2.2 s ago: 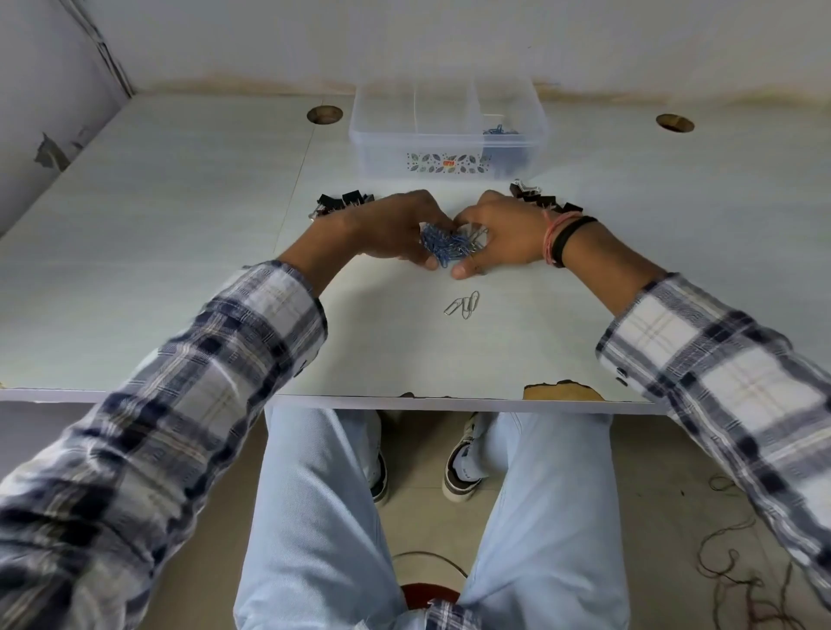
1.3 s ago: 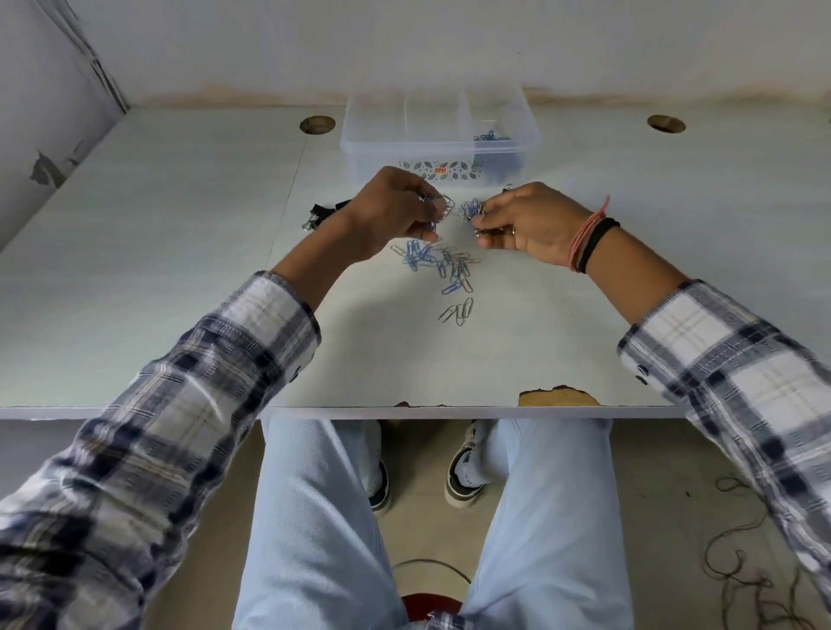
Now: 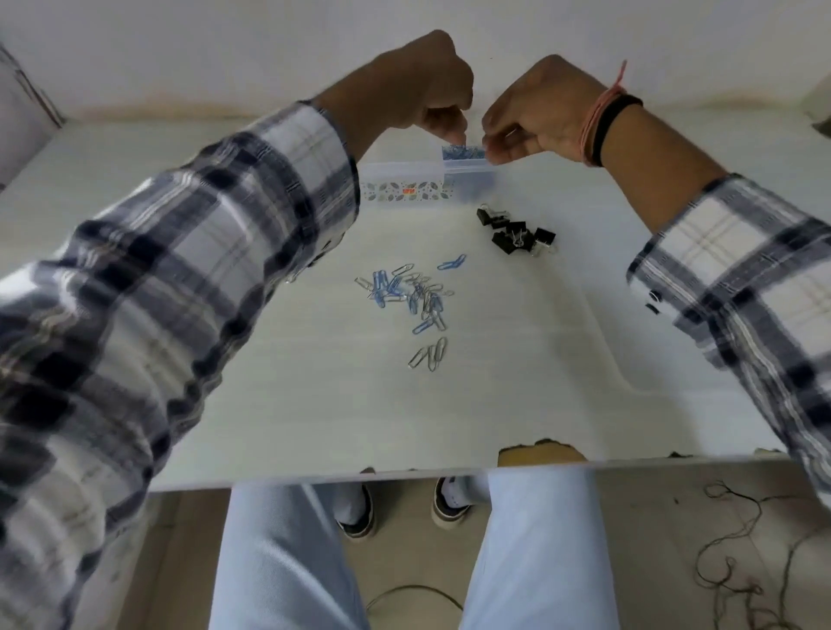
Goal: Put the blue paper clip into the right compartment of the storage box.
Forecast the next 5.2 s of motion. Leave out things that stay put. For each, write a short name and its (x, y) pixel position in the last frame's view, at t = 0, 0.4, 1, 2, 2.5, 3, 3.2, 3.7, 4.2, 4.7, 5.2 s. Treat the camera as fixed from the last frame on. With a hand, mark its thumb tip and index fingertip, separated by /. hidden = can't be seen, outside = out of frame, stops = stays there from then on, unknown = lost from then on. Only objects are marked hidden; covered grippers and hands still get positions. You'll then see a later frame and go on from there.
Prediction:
bunch of blue and silver paper clips: (387, 286) (390, 287) (394, 289) (393, 270) (456, 117) (457, 142) hidden hidden hidden hidden hidden
bunch of blue and silver paper clips: (427, 301) (427, 301) (427, 294) (436, 267) (483, 121) (477, 144) hidden hidden hidden hidden hidden
left hand: (458, 117)/(454, 122) (448, 353)/(412, 266) (403, 338)/(395, 269) (385, 276)/(382, 274) (463, 108)/(439, 92) (459, 114)/(453, 113) (443, 173)/(437, 167) (407, 359)/(395, 295) (382, 291)/(388, 293) (384, 298)/(391, 295) (370, 303)/(384, 293)
right hand: (489, 138)/(488, 137) (467, 263)/(449, 245) (425, 338)/(414, 266) (430, 265)/(434, 263) (475, 123)/(483, 116) (485, 132)/(485, 126) (465, 200)/(467, 192) (410, 350)/(406, 290) (421, 282)/(406, 282) (422, 309)/(413, 295) (427, 303)/(427, 303)

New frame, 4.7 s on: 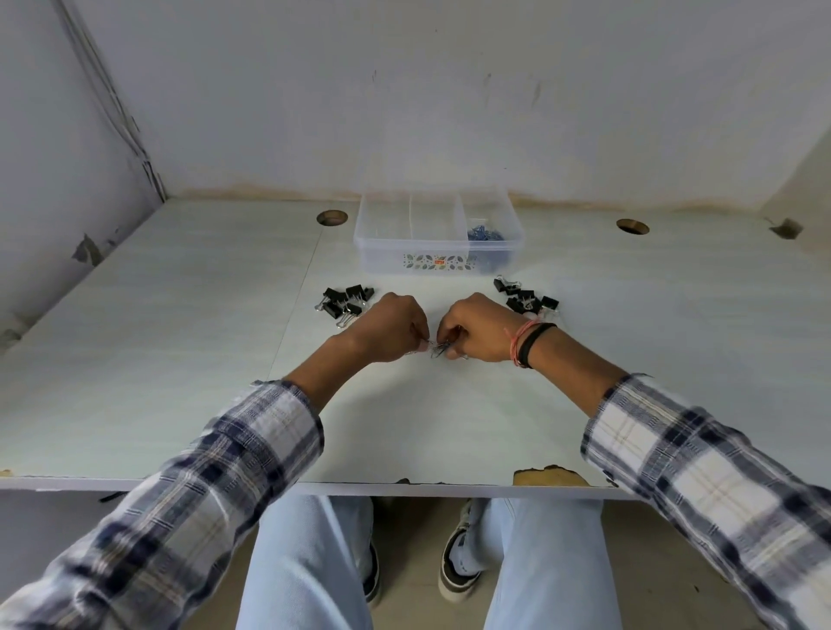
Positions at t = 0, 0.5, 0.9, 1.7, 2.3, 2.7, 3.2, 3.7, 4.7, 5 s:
small bunch of blue paper clips: (440, 348) (436, 350) (440, 347) (492, 226) (490, 233) hidden hidden hidden hidden hidden
few silver paper clips: hidden hidden hidden (438, 356) (438, 356) (438, 356) (442, 355) (432, 352) (419, 351) (422, 357)
left hand: (418, 342)/(423, 341) (406, 346)/(417, 339) (411, 347)/(415, 333) (463, 241)/(458, 242) (480, 209)/(474, 205) (445, 306)/(456, 297) (428, 355)/(440, 341) (403, 336)/(414, 345) (396, 326)/(401, 319) (401, 326)/(407, 319)
right hand: (449, 352)/(441, 341) (453, 348)/(453, 348) (448, 344)/(449, 345) (499, 222)/(505, 218) (510, 206)/(503, 206) (476, 322)/(470, 307) (451, 367)/(454, 352) (448, 360)/(451, 365) (426, 354)/(426, 355) (426, 367)/(430, 364)

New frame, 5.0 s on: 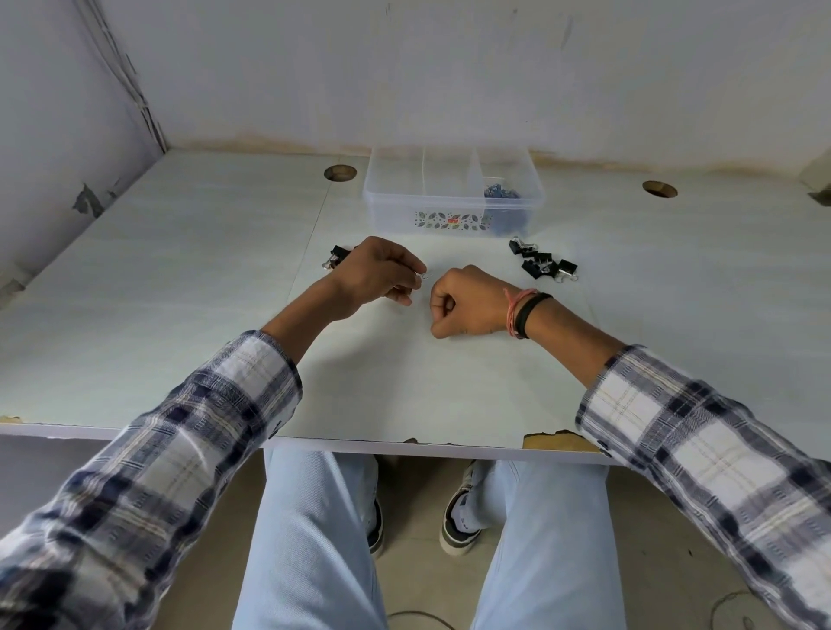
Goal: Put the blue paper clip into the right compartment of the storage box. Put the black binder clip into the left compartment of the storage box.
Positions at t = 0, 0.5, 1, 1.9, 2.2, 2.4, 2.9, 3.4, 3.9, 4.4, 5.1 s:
few silver paper clips: (432, 318) (519, 206) (523, 185) hidden hidden hidden hidden hidden hidden hidden hidden
bunch of black binder clips: (369, 252) (369, 252) (369, 252) (369, 252) (369, 252) (369, 252) (379, 251) (409, 236) (428, 174) (453, 185) (454, 192)
bunch of black binder clips: (522, 248) (522, 248) (522, 248) hidden hidden hidden (520, 246) (506, 243) (490, 177) (466, 191) hidden
left hand: (411, 286)/(418, 279) (482, 207)/(482, 203) (502, 178)/(501, 173) (459, 235)/(453, 237) (382, 251)/(383, 252) (355, 241)/(348, 244) (380, 254)/(377, 245) (408, 226)/(404, 236) (429, 169)/(426, 174) (434, 161)/(435, 166) (388, 261)/(389, 256)
right hand: (437, 329)/(441, 325) (524, 203)/(526, 206) (528, 180)/(535, 184) (490, 243)/(492, 243) (496, 261)/(495, 261) (503, 256)/(503, 258) (526, 246)/(534, 249) (502, 251)/(511, 251) (490, 170)/(490, 176) (493, 168)/(486, 165) (528, 275)/(533, 264)

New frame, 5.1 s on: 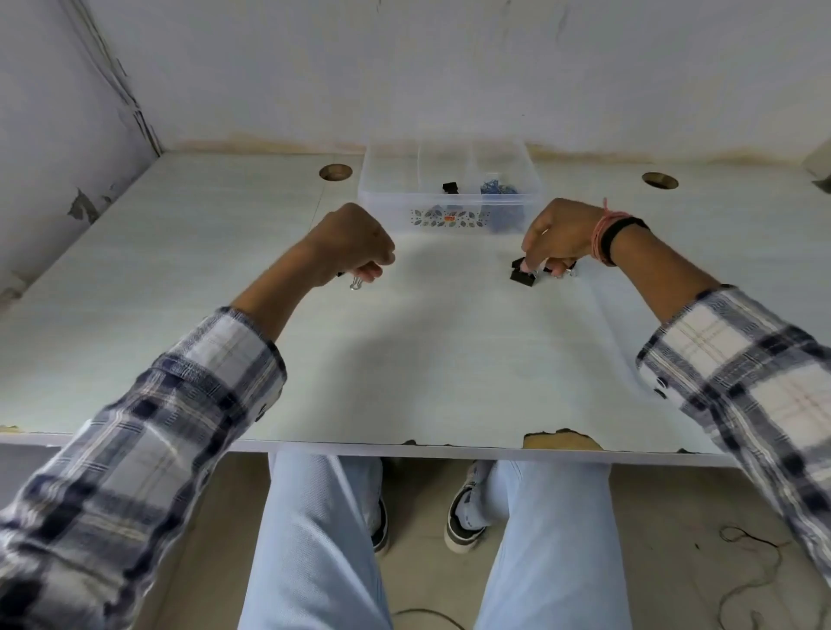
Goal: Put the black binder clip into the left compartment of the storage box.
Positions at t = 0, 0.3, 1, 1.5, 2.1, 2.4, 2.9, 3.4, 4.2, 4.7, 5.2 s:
bunch of black binder clips: (352, 269) (355, 270) (388, 258) (396, 256) (397, 257) (416, 199) (445, 186) hidden hidden hidden hidden
bunch of black binder clips: (525, 271) (506, 272) (478, 251) (482, 237) (463, 252) (475, 203) (452, 181) hidden hidden hidden hidden
pair of black binder clips: (371, 261) (371, 261) (371, 261) (371, 261) (371, 261) (371, 261) (371, 261) (371, 261) (405, 263) (398, 272) (408, 241)
pair of black binder clips: (558, 267) (558, 267) (558, 267) (558, 267) (558, 267) (558, 267) (558, 267) (558, 267) (467, 276) (464, 270) (491, 186)
left hand: (383, 262)/(384, 257) (354, 272)/(367, 252) (373, 276)/(383, 252) (389, 267)/(405, 249) (395, 265)/(394, 258) (419, 188)/(422, 192) (439, 156)/(441, 157) (409, 256)/(396, 240) (415, 290)/(417, 266) (411, 266)/(416, 262) (414, 246)/(421, 238)
right hand: (526, 272)/(531, 261) (511, 289)/(504, 266) (481, 251)/(477, 243) (489, 240)/(470, 241) (466, 256)/(460, 250) (482, 209)/(478, 194) (469, 159)/(464, 164) (543, 255)/(552, 253) (466, 279)/(465, 263) (448, 280)/(460, 274) (482, 170)/(474, 167)

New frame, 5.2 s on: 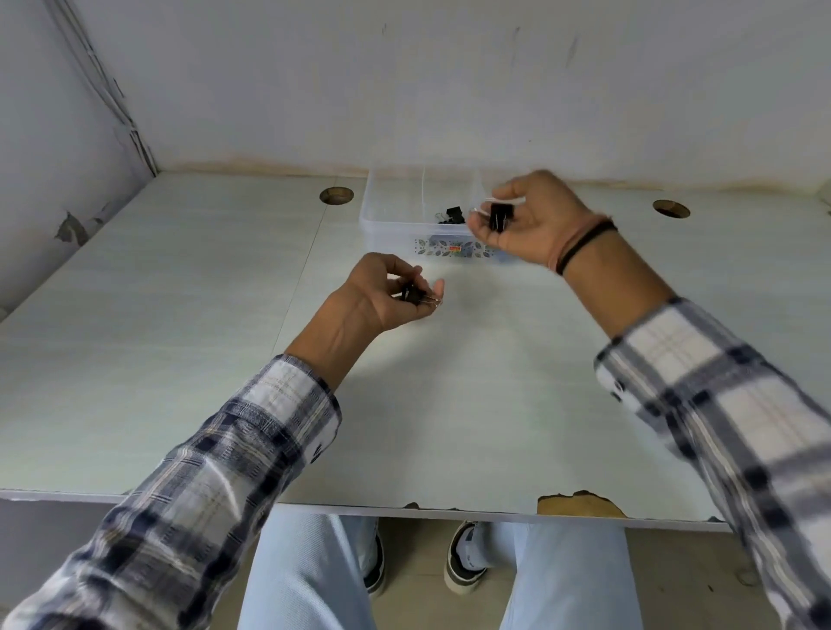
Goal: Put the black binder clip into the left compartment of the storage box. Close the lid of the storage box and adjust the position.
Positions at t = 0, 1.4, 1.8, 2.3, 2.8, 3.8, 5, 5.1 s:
clear plastic storage box: (448, 217) (458, 216) (456, 216) (444, 240) (461, 295) (461, 295) (459, 307) (464, 312)
translucent plastic lid: hidden (717, 369) (713, 321) (671, 153) (515, 220) (461, 250) (460, 274) (463, 280)
left hand: (418, 280)/(426, 271) (435, 239)/(427, 220) (432, 247)/(424, 225) (414, 272)/(419, 257) (383, 333)/(410, 294) (372, 214)/(357, 208) (364, 204)/(349, 234) (364, 217)/(343, 244)
right hand: (491, 202)/(481, 198) (593, 314)/(609, 303) (578, 267)/(611, 276) (713, 37)/(765, 36) (641, 146)/(651, 154) (563, 251)/(585, 285) (547, 211)/(550, 249) (549, 227)/(552, 260)

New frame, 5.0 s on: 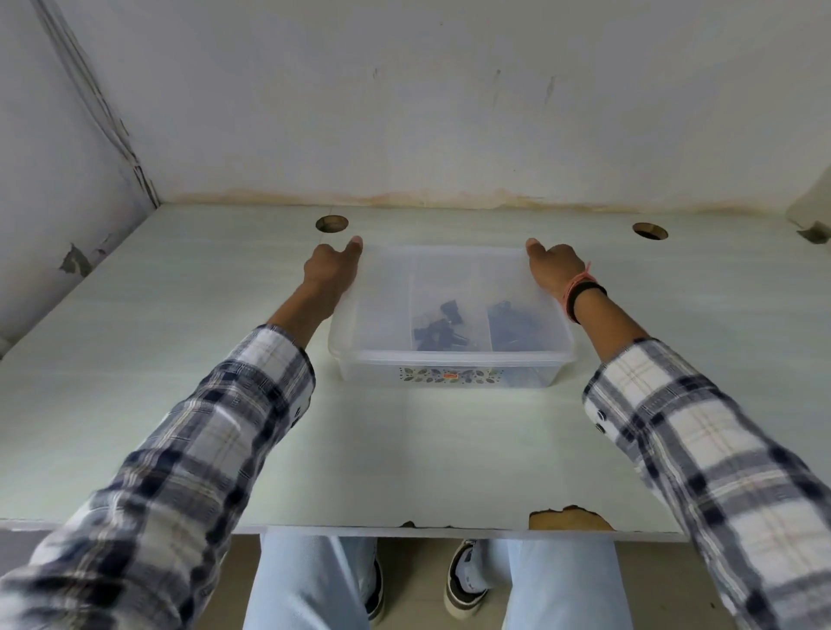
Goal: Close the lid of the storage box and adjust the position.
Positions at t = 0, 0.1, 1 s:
clear plastic storage box: (451, 330) (455, 335) (452, 351)
left hand: (358, 234)/(344, 262) (358, 247)/(339, 271) (439, 313)/(422, 287)
right hand: (531, 238)/(535, 273) (534, 252)/(538, 283) (463, 310)/(471, 283)

